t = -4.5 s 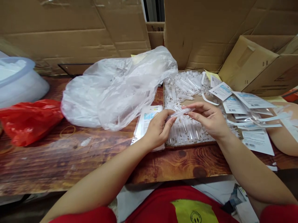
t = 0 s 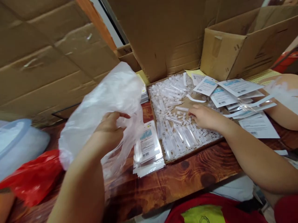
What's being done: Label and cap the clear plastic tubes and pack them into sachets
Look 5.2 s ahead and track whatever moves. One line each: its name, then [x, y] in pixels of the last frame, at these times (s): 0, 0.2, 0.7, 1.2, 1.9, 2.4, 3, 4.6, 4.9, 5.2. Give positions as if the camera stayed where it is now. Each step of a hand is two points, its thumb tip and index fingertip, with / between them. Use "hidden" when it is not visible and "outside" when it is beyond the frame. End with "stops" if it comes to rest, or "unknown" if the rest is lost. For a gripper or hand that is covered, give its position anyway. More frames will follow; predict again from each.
clear plastic tube: [183, 110] [183, 110] [183, 108] [177, 112] [179, 114] [180, 117] hidden hidden hidden hidden
left hand: [123, 123]/[128, 117] [122, 133]/[134, 122] [172, 120]/[184, 112] [183, 118]/[181, 109] [184, 117]/[179, 111] [181, 120]/[175, 99] [173, 117]/[181, 98] [165, 102]/[162, 105] [164, 104]/[161, 105] [167, 107]/[164, 108]
right hand: [196, 117]/[188, 118] [192, 118]/[187, 118] [191, 118]/[185, 118] [189, 115]/[187, 116] [184, 114]/[185, 115] [184, 116]/[183, 118] [177, 119]/[180, 115] [195, 116]/[199, 117] [203, 125]/[201, 126] [201, 127]/[198, 130]

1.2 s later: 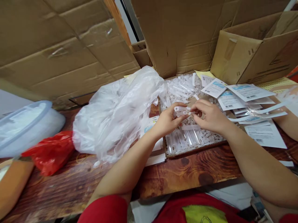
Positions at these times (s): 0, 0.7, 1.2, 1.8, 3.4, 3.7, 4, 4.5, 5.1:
clear plastic tube: hidden hidden hidden hidden [167, 101] [166, 101] [168, 105] [172, 109] [180, 112]
left hand: [188, 116]/[186, 108] [189, 115]/[185, 109] [186, 118]/[182, 97] [179, 114]/[189, 97] [172, 98]/[169, 102] [171, 101]/[168, 101] [174, 104]/[170, 105] [181, 107]/[173, 109] [185, 110]/[176, 110]
right hand: [195, 114]/[192, 115] [189, 112]/[191, 113] [189, 113]/[188, 116] [182, 115]/[186, 113] [200, 116]/[204, 117] [207, 126]/[205, 127] [205, 128]/[201, 130] [195, 113]/[198, 110] [188, 113]/[191, 112]

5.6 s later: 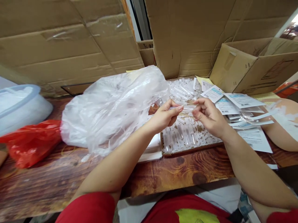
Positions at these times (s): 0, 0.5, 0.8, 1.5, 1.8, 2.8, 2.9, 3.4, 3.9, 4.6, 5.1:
clear plastic tube: [184, 108] [182, 110] [182, 111] [193, 81] [193, 84] hidden hidden hidden hidden hidden hidden
clear plastic tube: hidden hidden hidden hidden hidden hidden hidden [170, 104] [176, 116] [177, 118] [178, 118]
left hand: [189, 108]/[177, 109] [189, 108]/[178, 110] [189, 109]/[178, 110] [151, 103]/[152, 92] [148, 96]/[142, 91] [167, 98]/[162, 108] [169, 100]/[165, 107] [172, 102]/[162, 111] [178, 108]/[166, 115] [175, 109]/[167, 116] [175, 110]/[168, 117]

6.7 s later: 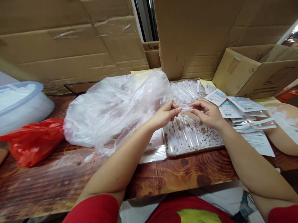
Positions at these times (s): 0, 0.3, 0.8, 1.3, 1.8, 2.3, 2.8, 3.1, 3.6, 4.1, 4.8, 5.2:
clear plastic tube: hidden hidden hidden hidden hidden hidden hidden hidden hidden [186, 117] [190, 111] [191, 115]
left hand: [183, 108]/[176, 110] [188, 110]/[179, 111] [188, 111]/[180, 112] [190, 111]/[180, 113] [178, 109]/[174, 106] [165, 109]/[167, 110] [166, 107]/[167, 108] [192, 124]/[190, 119] [194, 129]/[192, 120] [189, 121]/[190, 116] [191, 115]/[186, 111] [190, 118]/[186, 116]
right hand: [191, 110]/[190, 107] [193, 107]/[193, 114] [190, 111]/[193, 116] [187, 115]/[190, 114] [187, 102]/[194, 111] [182, 108]/[181, 110] [187, 108]/[185, 108] [197, 113]/[197, 113] [200, 115]/[196, 115] [199, 110]/[200, 110] [201, 104]/[202, 105] [196, 112]/[197, 114]

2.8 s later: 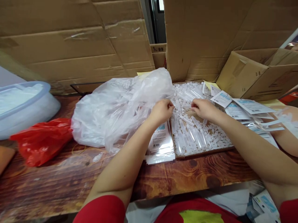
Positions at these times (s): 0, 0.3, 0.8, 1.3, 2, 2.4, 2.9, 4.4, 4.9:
clear plastic tube: hidden hidden hidden [193, 118] [200, 112] [201, 116] [199, 119] hidden hidden
left hand: [173, 108]/[174, 109] [199, 125]/[196, 119] [201, 129]/[198, 121] [196, 122]/[197, 117] [201, 116]/[195, 112] [199, 119]/[196, 117] [194, 122]/[196, 119] [174, 101]/[169, 110] [179, 110]/[180, 114]
right hand: [193, 109]/[191, 109] [204, 114]/[204, 114] [207, 116]/[203, 116] [206, 111]/[207, 111] [211, 105]/[211, 106] [207, 113]/[206, 115] [201, 115]/[202, 119] [198, 113]/[197, 116] [187, 113]/[185, 110]

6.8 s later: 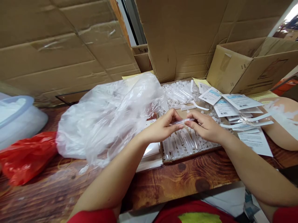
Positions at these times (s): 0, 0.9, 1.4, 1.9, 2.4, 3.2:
clear plastic tube: [182, 122] [184, 95] hidden hidden hidden hidden
clear plastic tube: hidden hidden hidden [172, 122] [182, 110] [184, 110]
left hand: [184, 125]/[180, 122] [156, 115]/[151, 118] [145, 116]/[143, 121] [163, 119]/[159, 124] [177, 113]/[178, 115] [182, 115]/[179, 119]
right hand: [185, 122]/[187, 123] [182, 101]/[184, 103] [190, 108]/[192, 109] [203, 113]/[199, 115] [183, 115]/[183, 109] [193, 112]/[193, 110]

